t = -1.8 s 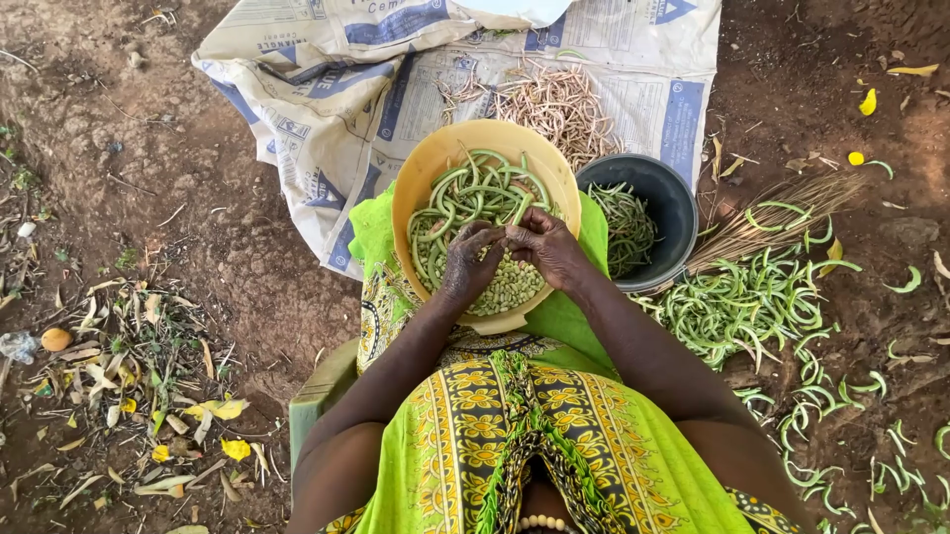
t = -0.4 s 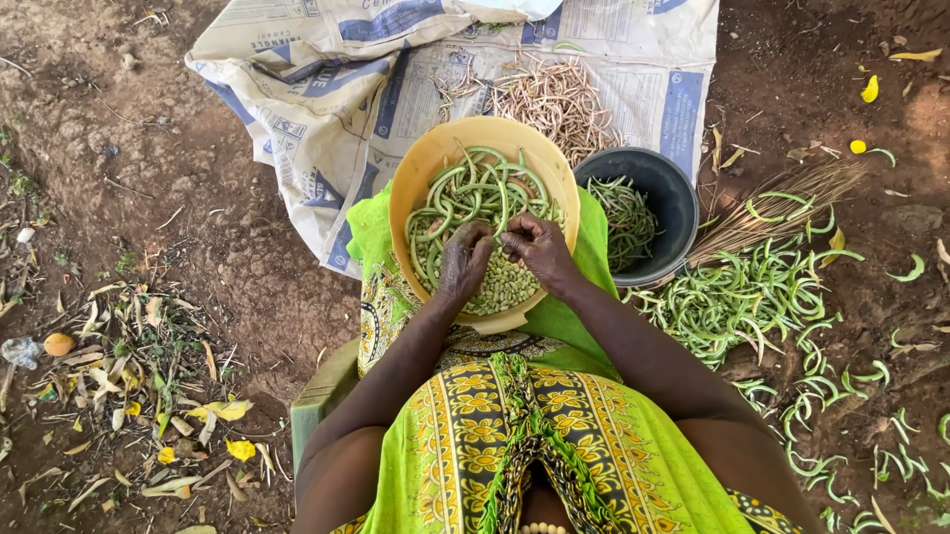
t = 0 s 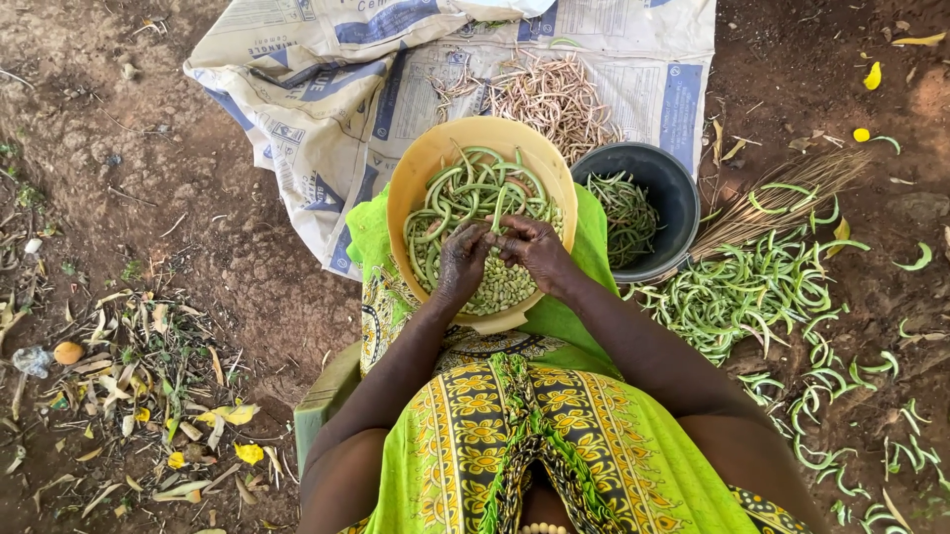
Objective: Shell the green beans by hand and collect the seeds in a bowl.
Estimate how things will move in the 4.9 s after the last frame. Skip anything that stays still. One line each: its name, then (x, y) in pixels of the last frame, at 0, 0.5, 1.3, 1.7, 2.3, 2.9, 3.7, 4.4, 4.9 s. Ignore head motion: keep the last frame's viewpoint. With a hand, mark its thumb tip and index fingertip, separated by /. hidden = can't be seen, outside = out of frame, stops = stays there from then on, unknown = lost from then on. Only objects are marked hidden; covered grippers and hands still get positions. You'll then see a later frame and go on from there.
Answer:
green bean pod: (499, 209) (511, 213) (504, 217) (505, 215) (515, 208) (482, 224) (500, 222) (504, 227) (497, 224)
left hand: (492, 226)/(496, 232) (499, 236)/(504, 234) (493, 228)/(492, 246) (498, 226)/(495, 234) (495, 237)/(498, 230) (492, 227)/(486, 235) (514, 232)/(508, 232) (500, 232)/(504, 235) (493, 227)/(496, 229)
right hand: (496, 238)/(493, 221) (497, 227)/(499, 220) (498, 231)/(504, 234) (497, 228)/(497, 235) (522, 213)/(515, 221) (497, 224)/(491, 242) (505, 218)/(506, 224) (505, 217)/(512, 221) (498, 223)/(504, 229)

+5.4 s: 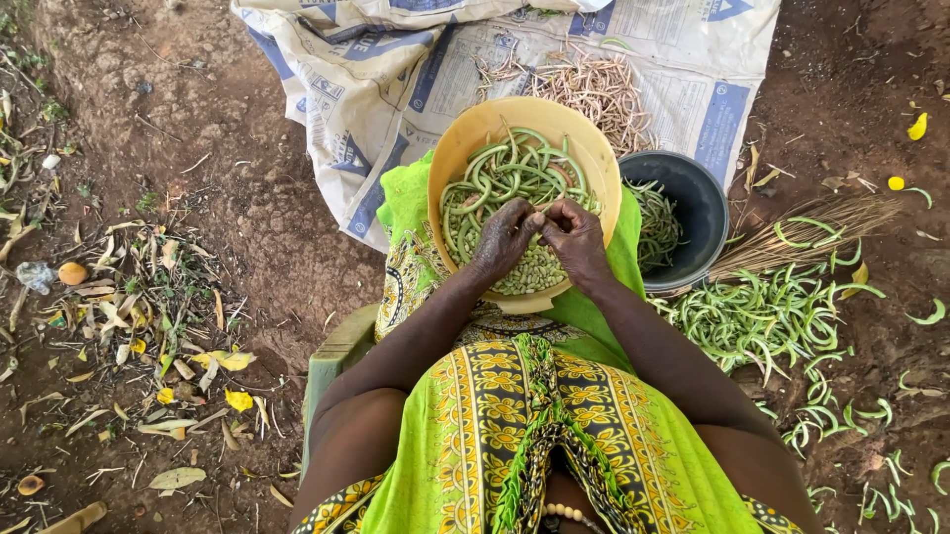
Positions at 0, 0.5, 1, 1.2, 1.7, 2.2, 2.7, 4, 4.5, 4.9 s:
green bean pod: (537, 218) (545, 207) (751, 137) (920, 141) hidden hidden hidden hidden hidden hidden
green bean pod: hidden hidden hidden hidden hidden hidden hidden (530, 208) (550, 191) (548, 177)
left hand: (539, 213)/(535, 219) (534, 215)/(538, 211) (515, 208)/(527, 197) (579, 277)/(581, 241) (569, 280)/(593, 262) (468, 187)/(440, 151) (431, 241)/(409, 201) (525, 173)/(531, 161) (528, 197)/(532, 182) (532, 196)/(535, 185)
right hand: (535, 215)/(538, 218) (546, 206)/(550, 207) (744, 143)/(763, 141) (813, 155)/(885, 137) (589, 192)/(587, 171) (611, 200)/(635, 142) (591, 200)/(598, 157) (525, 209)/(522, 203) (542, 194)/(545, 175) (539, 165)/(540, 167)

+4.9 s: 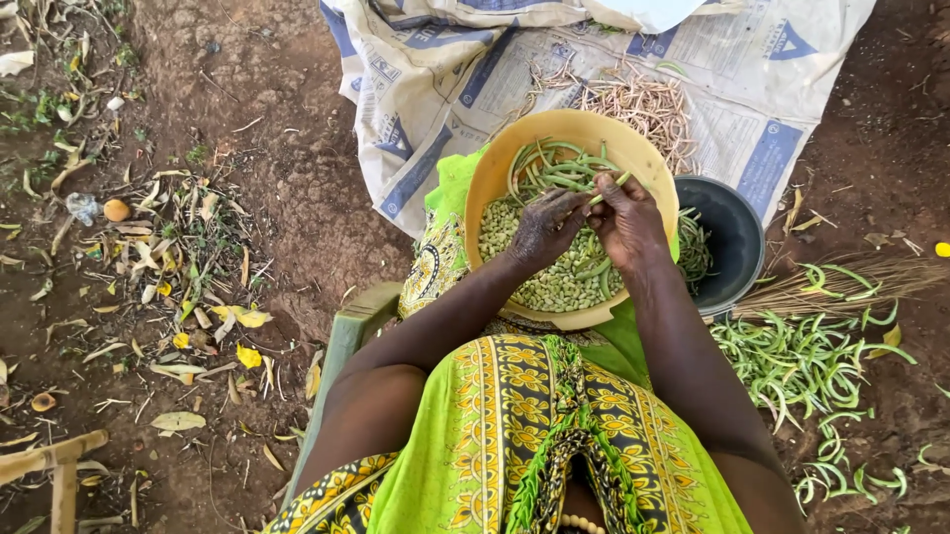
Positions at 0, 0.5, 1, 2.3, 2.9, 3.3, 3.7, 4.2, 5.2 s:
green bean pod: (607, 188) (601, 193) (588, 195) (587, 193) (573, 200) (571, 204) (566, 198) (568, 204) (585, 208)
left hand: (588, 205)/(593, 194) (583, 222)/(583, 226) (567, 213)/(565, 221) (577, 204)/(578, 199) (577, 198)/(571, 202) (571, 205)/(570, 206) (552, 203)/(555, 203) (549, 206)/(554, 210) (565, 209)/(583, 200)
right hand: (601, 175)/(601, 177) (582, 194)/(582, 202) (568, 202)/(572, 204) (575, 206)/(572, 197) (568, 208)/(571, 191) (561, 219)/(569, 192) (568, 209)/(567, 184) (574, 204)/(573, 189) (604, 202)/(601, 198)

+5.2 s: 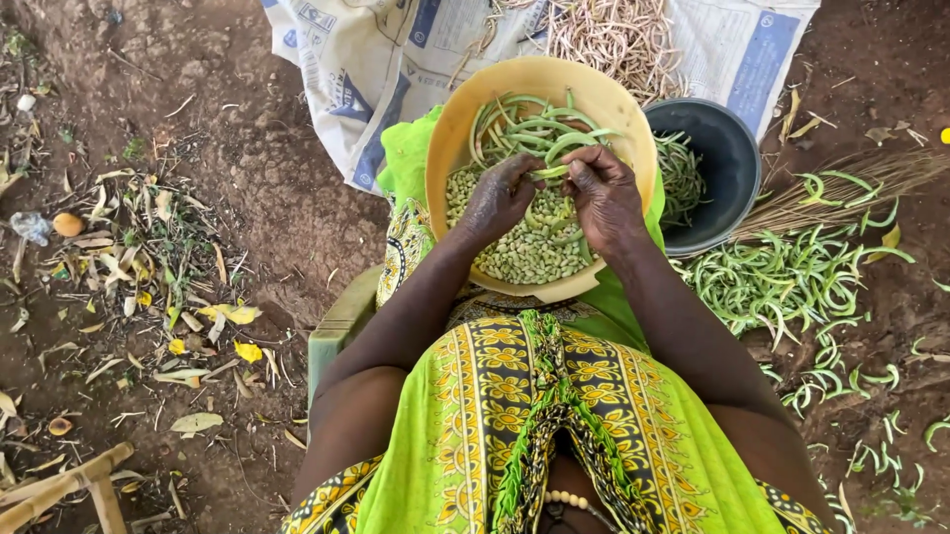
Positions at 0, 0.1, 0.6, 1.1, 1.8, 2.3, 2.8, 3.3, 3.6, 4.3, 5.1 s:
green bean pod: (551, 172) (547, 179) (556, 176) (585, 134) (572, 153) (565, 157) (563, 151) (558, 149) (553, 155) (555, 166) (537, 161)
left hand: (529, 178)/(546, 164) (528, 180)/(543, 175) (539, 181)/(551, 165) (538, 184)/(534, 176) (558, 183)/(562, 176) (546, 186)/(553, 184) (539, 178)/(542, 183) (546, 173)/(546, 177) (548, 185)/(553, 183) (525, 163)/(532, 175) (530, 161)/(533, 168)
right hand: (570, 163)/(566, 158) (564, 166)/(561, 165) (579, 154)/(574, 157) (582, 142)/(582, 156) (570, 153)/(564, 158) (559, 161)/(556, 169) (552, 168)/(546, 165) (555, 166)/(556, 166) (554, 166)/(555, 168) (546, 175)/(536, 163) (547, 197)/(536, 143)

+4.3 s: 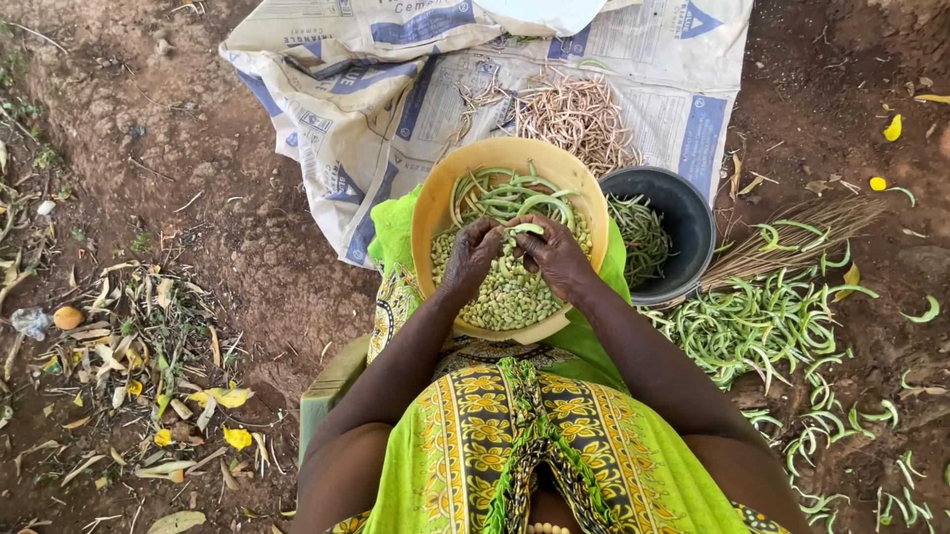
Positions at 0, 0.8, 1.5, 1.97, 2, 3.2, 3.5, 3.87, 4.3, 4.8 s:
left hand: (499, 227)/(507, 238) (503, 226)/(507, 232) (514, 233)/(521, 233) (508, 241)/(517, 239) (507, 241)/(517, 239) (503, 237)/(513, 229) (504, 228)/(515, 215) (520, 249)/(526, 241) (522, 253)/(530, 249) (514, 235)/(518, 230)
right hand: (518, 236)/(509, 227) (520, 255)/(506, 210) (511, 234)/(509, 217) (511, 243)/(503, 224) (511, 244)/(504, 226) (531, 217)/(528, 216) (554, 202)/(551, 201) (761, 250)/(784, 236) (549, 223)/(545, 224) (522, 227)/(520, 210)

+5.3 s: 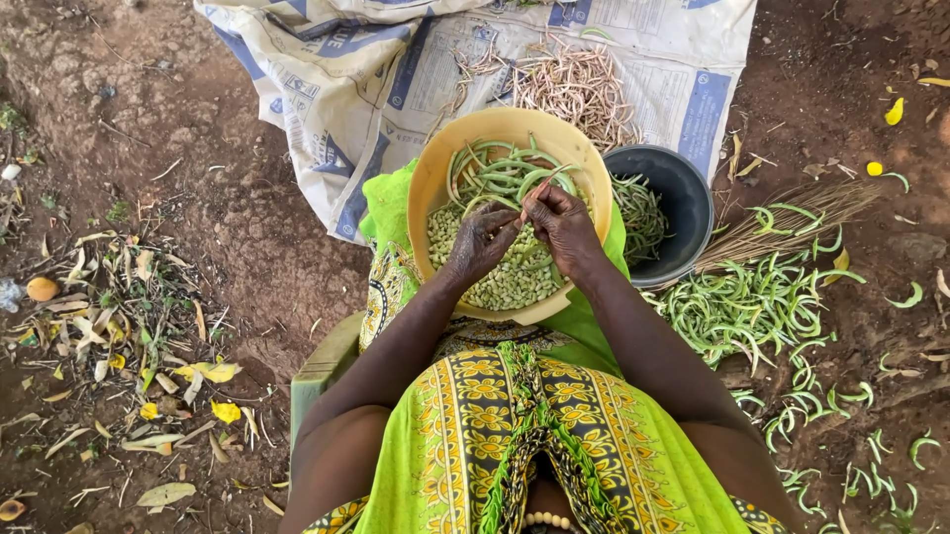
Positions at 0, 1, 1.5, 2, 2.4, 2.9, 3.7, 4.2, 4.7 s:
pinkish bean pod: (531, 202) (525, 200) (511, 193) (511, 192) (520, 206) (513, 214) (511, 221) (509, 213) (509, 209)
right hand: (525, 199)/(531, 210) (514, 209)/(516, 209) (510, 204)/(510, 187) (514, 213)/(511, 190) (521, 202)/(520, 193) (521, 203)/(522, 193) (520, 204)/(520, 192) (516, 201)/(516, 201) (516, 202)/(515, 199)

